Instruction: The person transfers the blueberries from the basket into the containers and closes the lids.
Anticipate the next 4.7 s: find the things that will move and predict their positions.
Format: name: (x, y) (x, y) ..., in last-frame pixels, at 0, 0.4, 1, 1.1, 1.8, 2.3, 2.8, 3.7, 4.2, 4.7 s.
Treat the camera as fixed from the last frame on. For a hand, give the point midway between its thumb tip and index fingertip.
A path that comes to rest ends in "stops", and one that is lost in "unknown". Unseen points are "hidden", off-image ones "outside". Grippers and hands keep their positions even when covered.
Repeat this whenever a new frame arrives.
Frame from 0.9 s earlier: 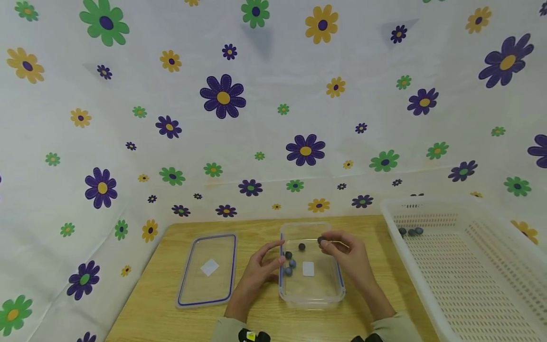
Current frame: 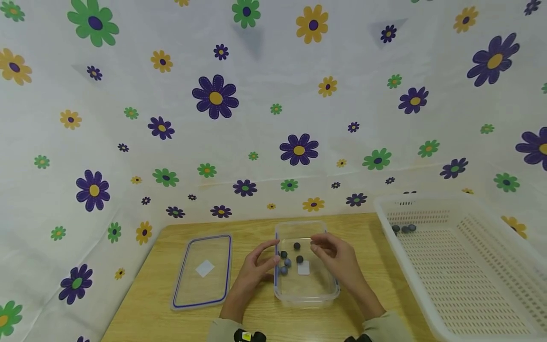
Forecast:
blueberry: (412, 228) (412, 228) (412, 228) (412, 228) (412, 228) (412, 228) (412, 217) (412, 197) (394, 190) (359, 210)
right hand: (311, 241) (311, 242) (352, 204) (364, 197) (404, 202) (410, 220) unknown

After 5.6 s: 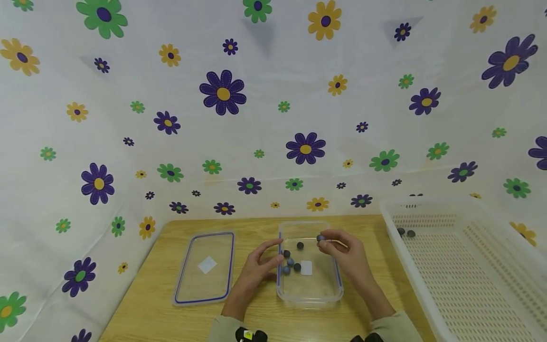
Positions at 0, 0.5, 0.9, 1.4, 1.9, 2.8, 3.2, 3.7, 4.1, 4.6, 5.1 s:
blueberry: (320, 238) (316, 241) (293, 257) stops
blueberry: (411, 233) (411, 233) (411, 233) (411, 233) (411, 233) (411, 233) (411, 233) (413, 229) (415, 226) (406, 216) (387, 206)
right hand: (321, 237) (318, 238) (318, 239) (328, 222) (382, 190) (408, 212) (410, 227) unknown

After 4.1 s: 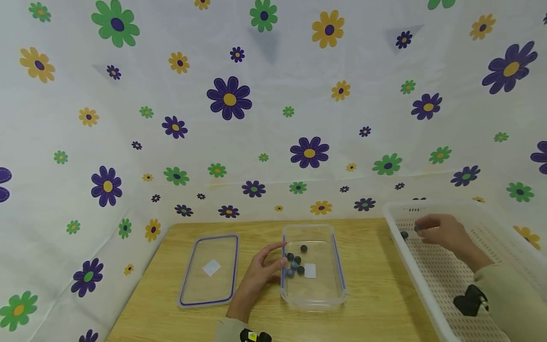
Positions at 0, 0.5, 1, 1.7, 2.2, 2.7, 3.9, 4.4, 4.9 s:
blueberry: (418, 228) (409, 217) (390, 207) (346, 226) (326, 242) (324, 247) (302, 277) stops
right hand: (413, 227) (404, 215) (387, 207) (346, 225) (328, 240) (324, 245) (330, 226) (376, 189) (401, 200)

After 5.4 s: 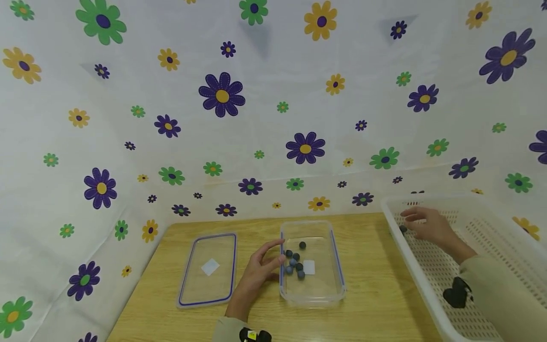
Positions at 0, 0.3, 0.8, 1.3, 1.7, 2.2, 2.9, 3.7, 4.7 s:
blueberry: (403, 229) (404, 229) (410, 225) (408, 212) (403, 200) (383, 201) (345, 223) (319, 244) (296, 250)
right hand: (400, 219) (402, 228) (406, 224) (405, 211) (401, 200) (379, 201) (344, 221) (319, 241) (324, 234)

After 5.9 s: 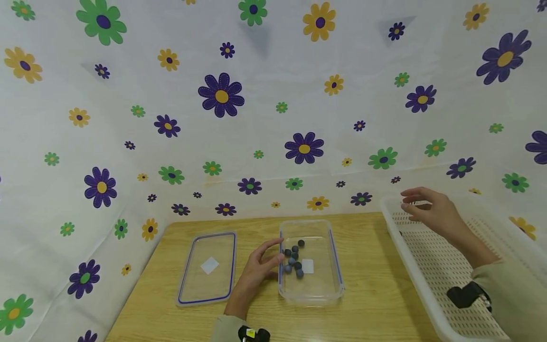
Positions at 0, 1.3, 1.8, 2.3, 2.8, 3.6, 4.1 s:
blueberry: (400, 233) (400, 231) (405, 223) (415, 194) (399, 192) (349, 218) (319, 238)
right hand: (399, 200) (395, 229) (403, 222) (413, 194) (396, 192) (349, 218) (321, 236)

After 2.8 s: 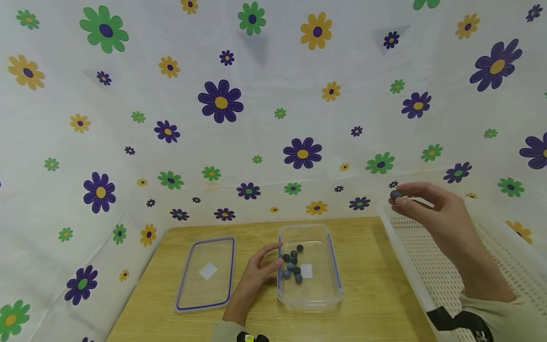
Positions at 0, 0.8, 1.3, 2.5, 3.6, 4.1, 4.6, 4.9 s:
blueberry: (396, 196) (347, 222) (317, 242) (304, 273) stops
right hand: (393, 196) (347, 222) (320, 240) (316, 243) (388, 207) (387, 228) (389, 233) (392, 220)

